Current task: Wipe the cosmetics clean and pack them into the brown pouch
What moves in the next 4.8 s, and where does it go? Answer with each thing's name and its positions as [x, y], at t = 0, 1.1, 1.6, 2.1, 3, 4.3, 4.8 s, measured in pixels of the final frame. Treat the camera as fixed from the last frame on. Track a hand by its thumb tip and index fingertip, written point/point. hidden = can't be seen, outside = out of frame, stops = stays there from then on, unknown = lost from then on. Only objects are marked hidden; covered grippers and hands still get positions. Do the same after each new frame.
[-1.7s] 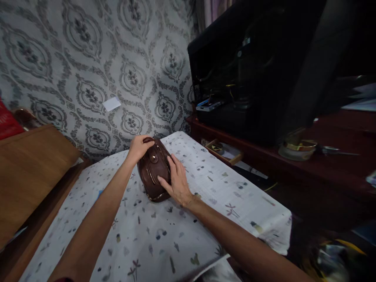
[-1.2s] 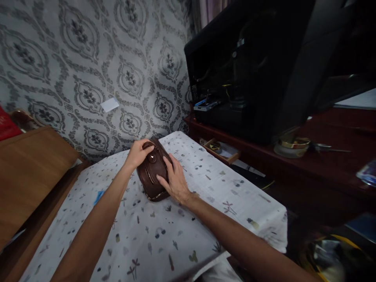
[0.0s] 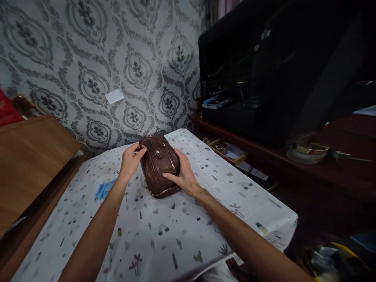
left hand: [147, 148]/[146, 149] [160, 139]/[157, 144] [166, 151]/[167, 153] [168, 161]/[168, 163] [153, 162]/[148, 149] [164, 178]/[168, 166] [166, 184]/[172, 174]
right hand: [163, 174]/[174, 148] [167, 173]/[172, 147] [167, 172]/[174, 147] [167, 172]/[173, 148] [164, 175]/[176, 148] [164, 174]/[174, 149] [167, 156]/[163, 148]

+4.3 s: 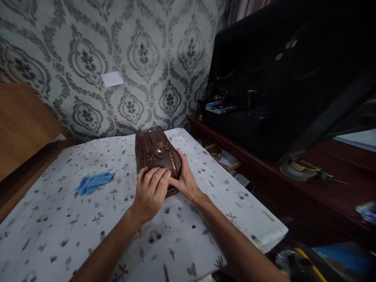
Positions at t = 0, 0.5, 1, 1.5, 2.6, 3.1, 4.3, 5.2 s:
left hand: [164, 180]/[172, 168] [164, 186]/[173, 176] [160, 186]/[172, 178] [160, 187]/[171, 177] [152, 158]/[153, 151] [151, 151]/[143, 160] [173, 148]/[173, 148] [169, 162]/[171, 155]
right hand: [164, 176]/[177, 148] [170, 156]/[166, 146] [164, 145]/[171, 151] [168, 144]/[177, 155] [170, 173]/[177, 159] stops

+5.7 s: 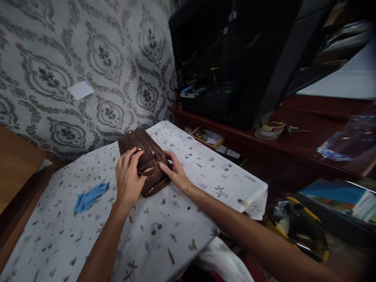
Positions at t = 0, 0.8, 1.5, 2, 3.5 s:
left hand: [146, 165]/[143, 152] [148, 165]/[143, 152] [152, 160]/[141, 151] [149, 163]/[140, 150] [158, 168]/[159, 165]
right hand: [159, 164]/[161, 152] [154, 172]/[162, 150] [159, 165]/[160, 153] [154, 173]/[162, 152] [154, 172]/[161, 152]

